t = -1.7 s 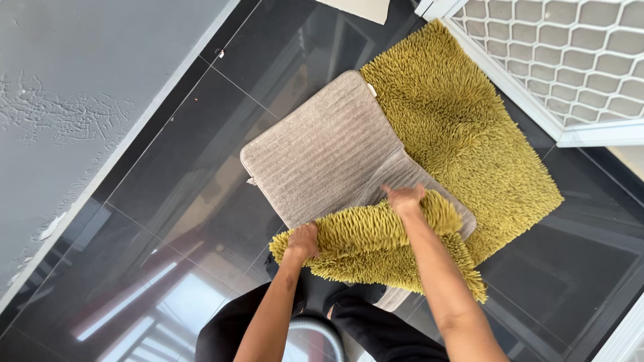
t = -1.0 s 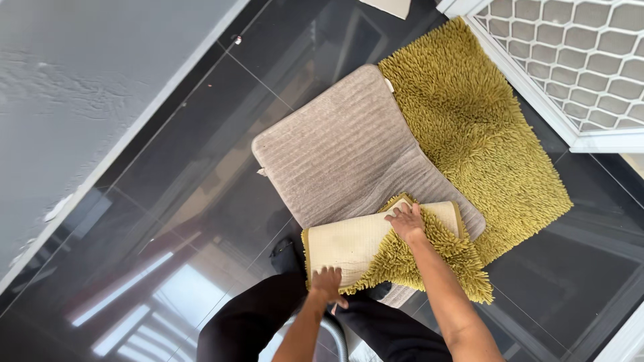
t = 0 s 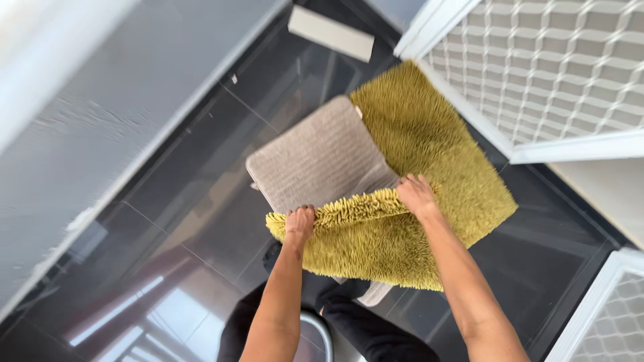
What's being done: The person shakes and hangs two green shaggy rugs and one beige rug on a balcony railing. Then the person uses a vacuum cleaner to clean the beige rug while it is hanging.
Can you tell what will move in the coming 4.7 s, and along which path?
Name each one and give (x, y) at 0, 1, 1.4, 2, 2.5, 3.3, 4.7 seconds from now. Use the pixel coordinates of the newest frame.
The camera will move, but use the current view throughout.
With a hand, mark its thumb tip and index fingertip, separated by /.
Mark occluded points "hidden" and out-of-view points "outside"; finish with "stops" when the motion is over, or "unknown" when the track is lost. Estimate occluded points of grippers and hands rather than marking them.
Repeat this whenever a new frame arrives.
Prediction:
green shaggy rug: (360, 239) (146, 241) (136, 288) (156, 287) (135, 290) (161, 285) (165, 271)
left hand: (309, 222)/(309, 210) (89, 283)/(87, 273) (80, 338)/(74, 327) (104, 352)/(98, 346) (111, 357)/(107, 347) (138, 349)/(127, 339) (150, 337)/(143, 329)
right hand: (413, 197)/(405, 194) (230, 158)/(219, 151) (163, 183)/(149, 183) (156, 207)/(146, 206) (159, 206)/(148, 206) (179, 209)/(174, 205) (179, 200)/(170, 203)

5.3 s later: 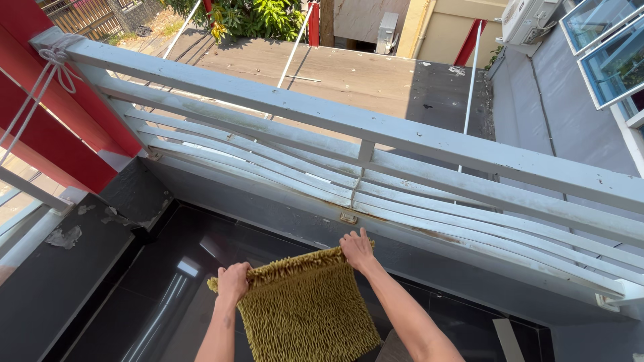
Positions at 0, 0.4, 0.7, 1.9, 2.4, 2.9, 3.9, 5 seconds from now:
green shaggy rug: (304, 307) (302, 305) (293, 290) (302, 299) (294, 302) (298, 297) (382, 239) (426, 154)
left hand: (244, 280)/(251, 272) (250, 291)/(254, 280) (236, 248)/(241, 240) (247, 306)/(253, 297) (233, 278)/(239, 268) (234, 274)/(241, 264) (324, 184)/(340, 185) (379, 45)/(392, 28)
right hand: (352, 254)/(347, 249) (353, 266)/(351, 260) (348, 228)/(344, 220) (349, 284)/(350, 275) (341, 246)/(336, 240) (346, 252)/(343, 247) (486, 229)/(484, 225) (544, 57)/(529, 51)

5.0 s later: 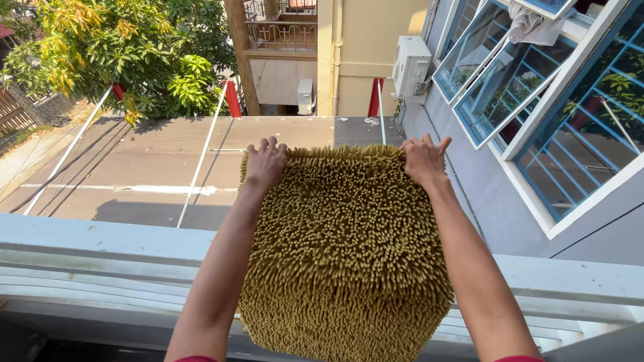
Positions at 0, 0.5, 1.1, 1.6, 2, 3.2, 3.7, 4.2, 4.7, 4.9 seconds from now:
green shaggy rug: (342, 256) (350, 255) (369, 246) (368, 253) (357, 256) (374, 249) (386, 280) stops
left hand: (270, 164)/(280, 146) (293, 214)/(290, 214) (302, 240)/(301, 237) (303, 239)/(304, 242) (298, 204)/(298, 208) (312, 233)/(308, 222) outside outside outside unknown
right hand: (417, 155)/(404, 150) (394, 189)/(390, 182) (437, 242)/(439, 236) (442, 247)/(440, 246) (442, 215)/(438, 216) (435, 222)/(438, 218) outside outside outside unknown

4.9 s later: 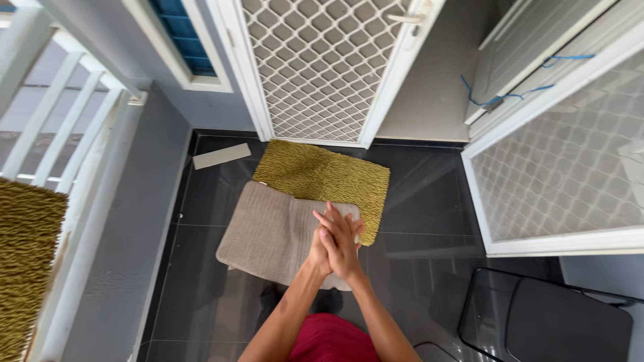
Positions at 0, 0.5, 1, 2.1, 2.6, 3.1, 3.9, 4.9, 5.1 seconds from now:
green shaggy rug: (324, 181) (324, 181) (324, 181) (324, 181) (294, 185) (300, 196) (307, 184) (303, 211) (280, 214)
beige ribbed rug: (285, 237) (285, 237) (285, 237) (285, 237) (285, 237) (285, 237) (266, 246) (293, 273) (293, 273)
left hand: (326, 217)/(353, 214) (362, 224)/(364, 211) (323, 161)/(351, 155) (345, 237)/(344, 236) (351, 231)/(348, 231) (355, 230)/(352, 235) (323, 220)/(314, 222) (259, 251)/(250, 241) (253, 281)/(252, 272)
right hand: (326, 232)/(322, 211) (371, 215)/(360, 210) (346, 171)/(341, 157) (362, 187)/(360, 189) (353, 180)/(353, 174) (359, 181)/(357, 182) (330, 144)/(329, 145) (292, 140)/(290, 140) (275, 149)/(270, 152)

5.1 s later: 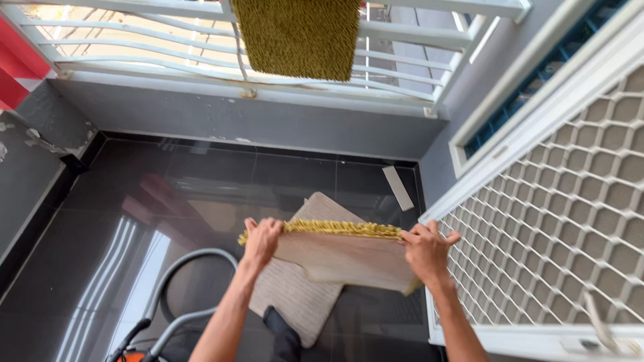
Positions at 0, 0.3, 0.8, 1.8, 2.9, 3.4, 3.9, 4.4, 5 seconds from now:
green shaggy rug: (337, 253) (321, 232) (259, 213) (265, 185) (262, 176) (261, 185) (261, 181) (253, 171) (259, 168)
left hand: (272, 229)/(281, 227) (251, 216)/(257, 217) (192, 209)/(200, 209) (203, 165)/(207, 166) (205, 138)/(212, 137) (201, 159)/(209, 161) (214, 175)/(216, 169) (201, 130)/(207, 132) (195, 111)/(202, 110)
right hand: (405, 241)/(401, 235) (378, 203)/(369, 198) (314, 187)/(308, 189) (311, 139)/(305, 139) (310, 127)/(307, 125) (309, 147)/(306, 145) (312, 157)/(309, 153) (304, 121)/(300, 119) (307, 97)/(299, 94)

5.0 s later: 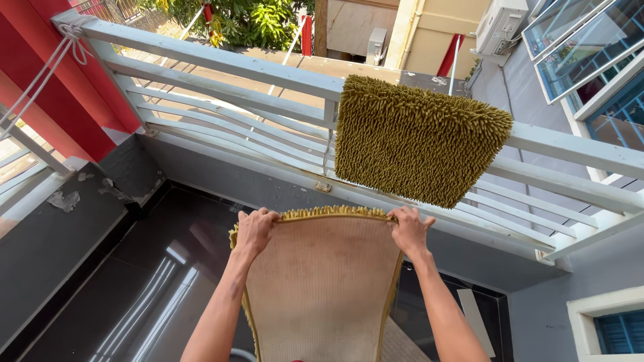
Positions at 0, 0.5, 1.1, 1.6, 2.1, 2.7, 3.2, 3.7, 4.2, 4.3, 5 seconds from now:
green shaggy rug: (322, 287) (325, 287) (336, 272) (328, 275) (323, 307) (322, 296) (320, 292) (320, 316) (319, 319) (319, 320) (333, 319)
left hand: (271, 224)/(278, 222) (272, 258)/(279, 258) (280, 234)/(284, 232) (274, 277)/(279, 268) (271, 271)/(278, 270) (267, 247)/(275, 244) (270, 257)/(275, 254) (271, 317)/(274, 313) (267, 304)/(273, 300) (265, 314)/(274, 307) (270, 325)/(277, 317)
right hand: (398, 226)/(388, 220) (397, 261)/(389, 256) (401, 243)/(396, 234) (393, 281)/(389, 268) (400, 278)/(392, 275) (399, 251)/(391, 245) (393, 257)/(385, 250) (391, 320)/(385, 315) (393, 315)/(387, 310) (388, 325)/(385, 315) (391, 322)/(387, 314)

